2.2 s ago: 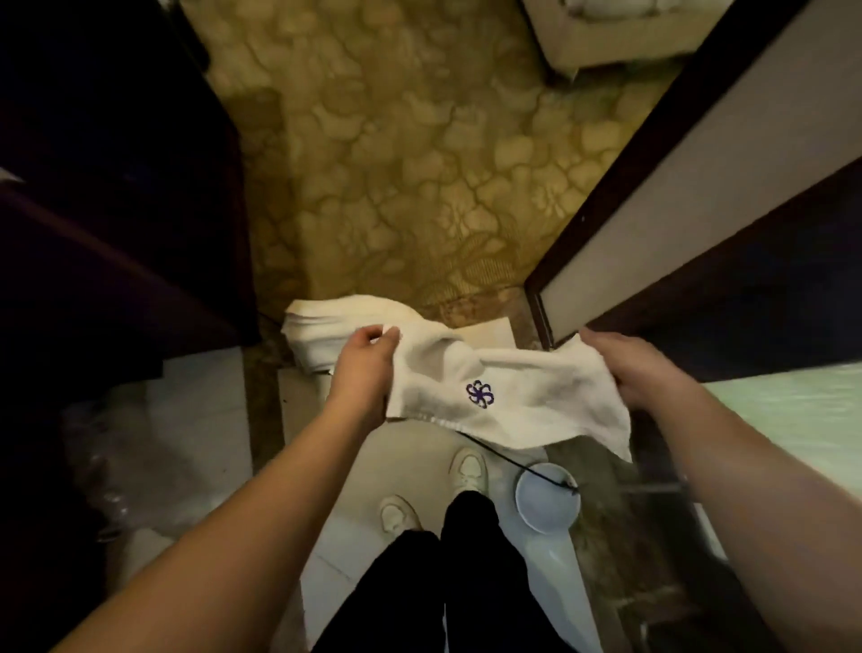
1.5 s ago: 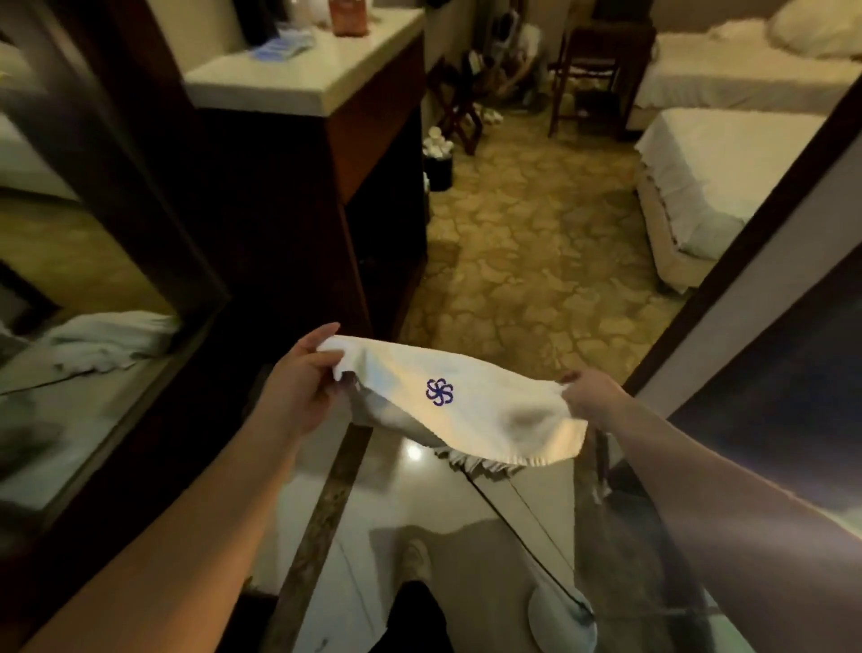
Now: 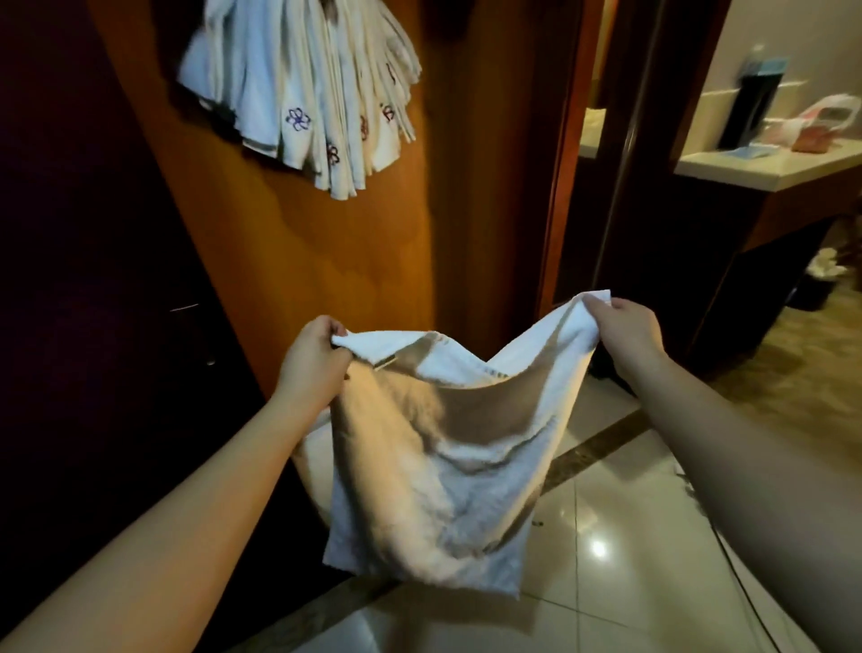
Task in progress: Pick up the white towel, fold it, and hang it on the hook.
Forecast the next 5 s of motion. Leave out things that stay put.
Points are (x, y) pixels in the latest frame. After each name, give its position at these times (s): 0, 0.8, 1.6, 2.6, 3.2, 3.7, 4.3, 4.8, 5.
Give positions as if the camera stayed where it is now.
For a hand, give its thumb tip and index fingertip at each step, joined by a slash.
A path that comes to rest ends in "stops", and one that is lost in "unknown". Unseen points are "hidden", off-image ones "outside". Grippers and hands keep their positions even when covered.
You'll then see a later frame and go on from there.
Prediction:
white towel with purple flower: (442, 458) (420, 466) (390, 530) (429, 490) (419, 457) (408, 462) (404, 470) (399, 460) (405, 460)
left hand: (340, 349)/(345, 343) (258, 347)/(278, 350) (374, 364)/(401, 359) (371, 431)/(359, 413) (301, 312)/(300, 296) (287, 308)/(278, 308) (235, 311)/(244, 313) (291, 303)/(279, 300) (313, 321)/(311, 309)
right hand: (591, 294)/(585, 305) (559, 309)/(560, 325) (398, 361)/(372, 357) (456, 316)/(435, 321) (511, 273)/(490, 277) (502, 260)/(488, 258) (509, 257)/(493, 252) stops

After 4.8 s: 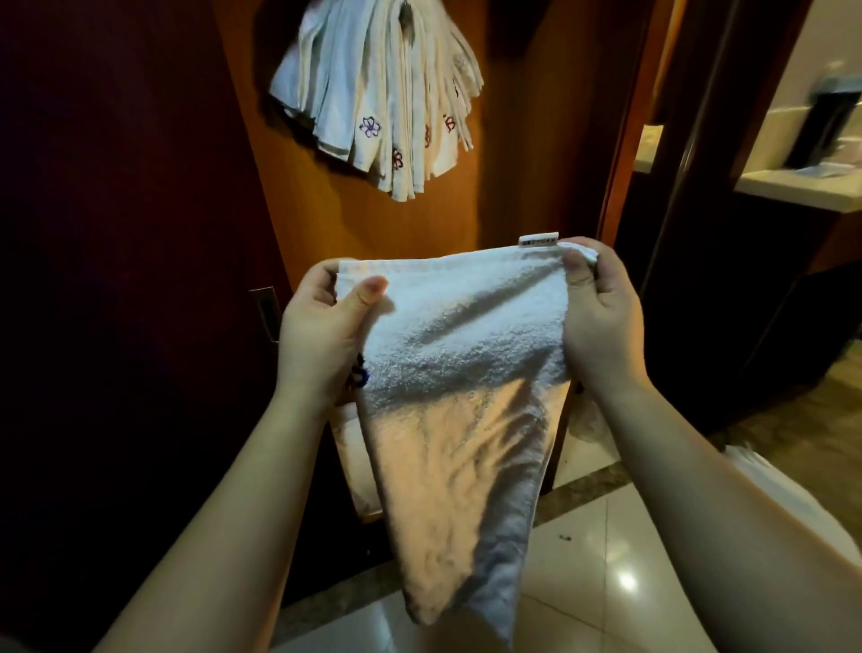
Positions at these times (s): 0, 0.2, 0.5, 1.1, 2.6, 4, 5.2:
white towel with purple flower: (461, 417) (466, 419) (481, 435) (467, 455) (483, 406) (494, 385) (454, 189)
left hand: (379, 277)/(370, 273) (395, 293)/(392, 284) (390, 286)/(392, 284) (406, 329)/(424, 337) (456, 288)/(427, 265) (454, 231)/(464, 257) (405, 200)/(450, 230)
right hand: (571, 240)/(559, 236) (569, 243)/(561, 241) (532, 306)/(533, 276) (527, 331)/(512, 337) (521, 267)/(485, 253) (489, 316)/(470, 323) (530, 76)/(534, 109)

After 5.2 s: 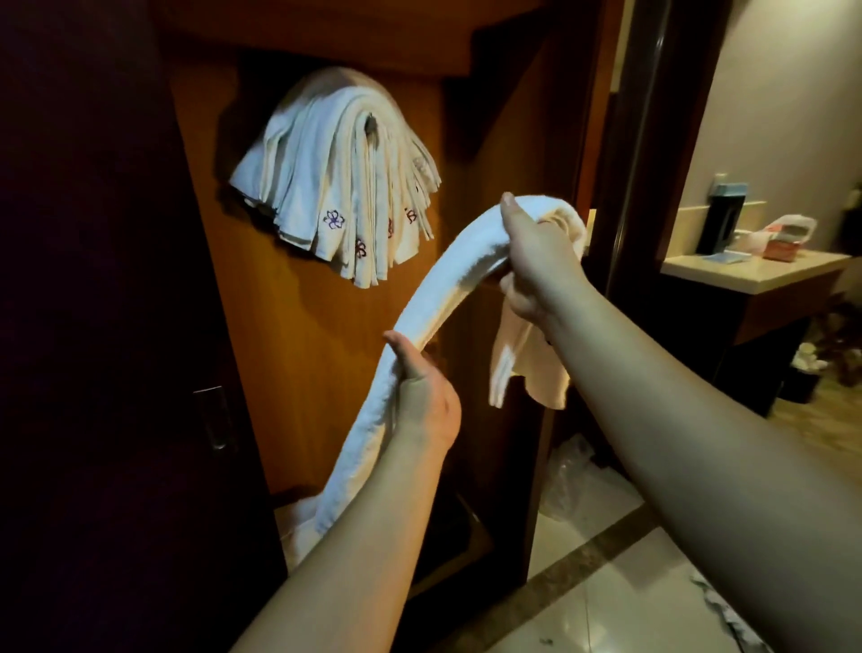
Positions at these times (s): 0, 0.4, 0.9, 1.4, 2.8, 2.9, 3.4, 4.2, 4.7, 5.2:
white towel with purple flower: (431, 303) (440, 251) (408, 171) (378, 93) (347, 84) (347, 84) (348, 84) (348, 84) hidden hidden
left hand: (382, 317)/(422, 332) (358, 262)/(365, 255) (321, 150)/(349, 170) (302, 52)/(328, 91) (308, 127)/(317, 141) (293, 139)/(297, 151) (290, 215)/(290, 229) (466, 410)/(458, 386) (647, 505)/(632, 492) (719, 516)/(707, 509)
right hand: (500, 199)/(502, 223) (532, 231)/(537, 237) (495, 158)/(494, 171) (453, 70)/(439, 102) (412, 139)/(402, 152) (421, 147)/(411, 160) (431, 198)/(430, 212) (530, 417)/(531, 394) (721, 552)/(722, 536) (861, 617)/(859, 621)

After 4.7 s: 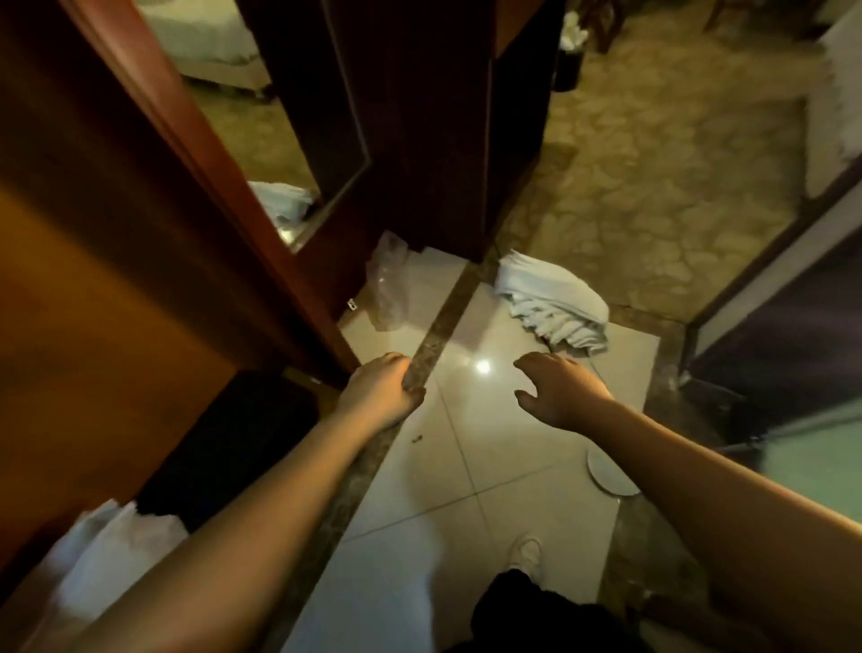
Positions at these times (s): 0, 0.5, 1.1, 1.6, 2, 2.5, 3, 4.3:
white towel with small dark red emblem: (555, 287) (555, 287) (555, 287) (565, 286) (558, 295) (575, 285) (607, 234) (543, 238)
left hand: (428, 386)/(412, 366) (514, 311)/(504, 303) (546, 254)/(542, 256) (573, 291)/(573, 292) (578, 307)/(584, 304) (594, 285)/(591, 289) (603, 199)/(604, 203) (599, 92)/(573, 115)
right hand: (514, 392)/(515, 362) (632, 347)/(630, 344) (622, 296)/(623, 299) (609, 316)/(612, 316) (602, 324)/(602, 326) (610, 302)/(613, 299) (661, 244)/(660, 249) (587, 45)/(566, 23)

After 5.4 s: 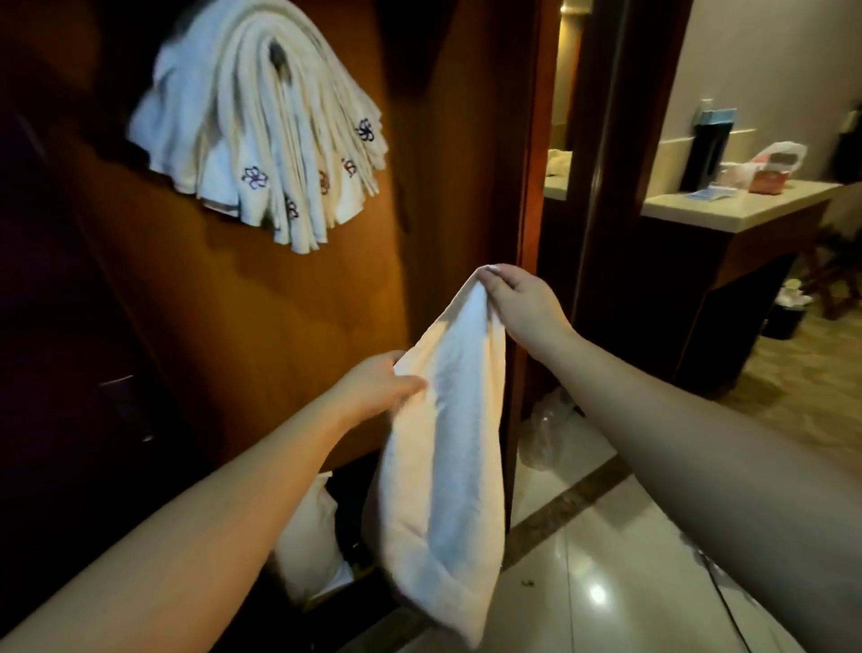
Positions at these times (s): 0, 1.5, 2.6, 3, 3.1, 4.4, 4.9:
white towel with small dark red emblem: (447, 458) (416, 478) (382, 499) (410, 491) (423, 496) (438, 462) (445, 490)
left hand: (425, 383)/(422, 364) (306, 375)/(316, 386) (350, 392)/(401, 387) (374, 392)/(360, 359) (381, 424)/(385, 405) (345, 332)/(343, 331) (344, 364)/(356, 370)
right hand: (483, 270)/(472, 273) (537, 364)/(520, 377) (381, 398)/(383, 354) (435, 350)/(413, 344) (448, 341)/(427, 337) (537, 323)/(518, 318) (523, 365)/(516, 357)

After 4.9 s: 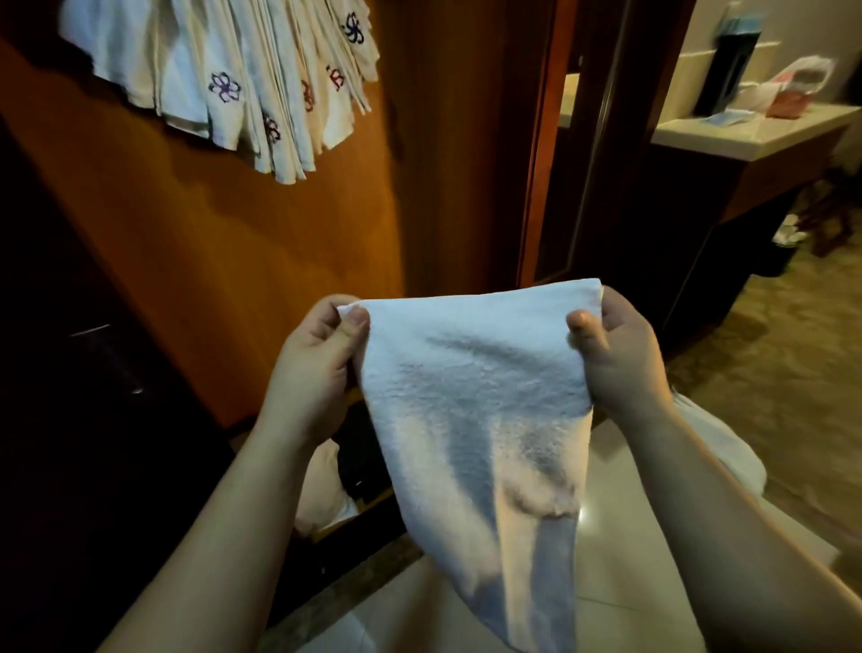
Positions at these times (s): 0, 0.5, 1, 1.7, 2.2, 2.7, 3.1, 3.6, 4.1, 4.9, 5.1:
white towel with small dark red emblem: (482, 438) (455, 448) (439, 475) (455, 454) (456, 457) (476, 440) (493, 402) (470, 378) (435, 334) (449, 347) (444, 356)
left hand: (361, 303)/(375, 310) (372, 331)/(383, 341) (361, 355)/(370, 360) (409, 369)/(420, 369) (458, 365)/(487, 354) (372, 311)/(459, 341) (480, 367)/(489, 335) (463, 260)/(468, 262) (414, 184)/(412, 189) (400, 174)/(394, 180) (396, 181)/(384, 190)
right hand: (574, 299)/(557, 291) (535, 365)/(505, 341) (501, 372)/(489, 367) (483, 355)/(463, 350) (479, 357)/(452, 345) (514, 295)/(471, 313) (508, 212)/(472, 251) (532, 319)/(471, 347) (455, 346)/(465, 326) (480, 395)/(443, 393) (473, 406)/(435, 394)

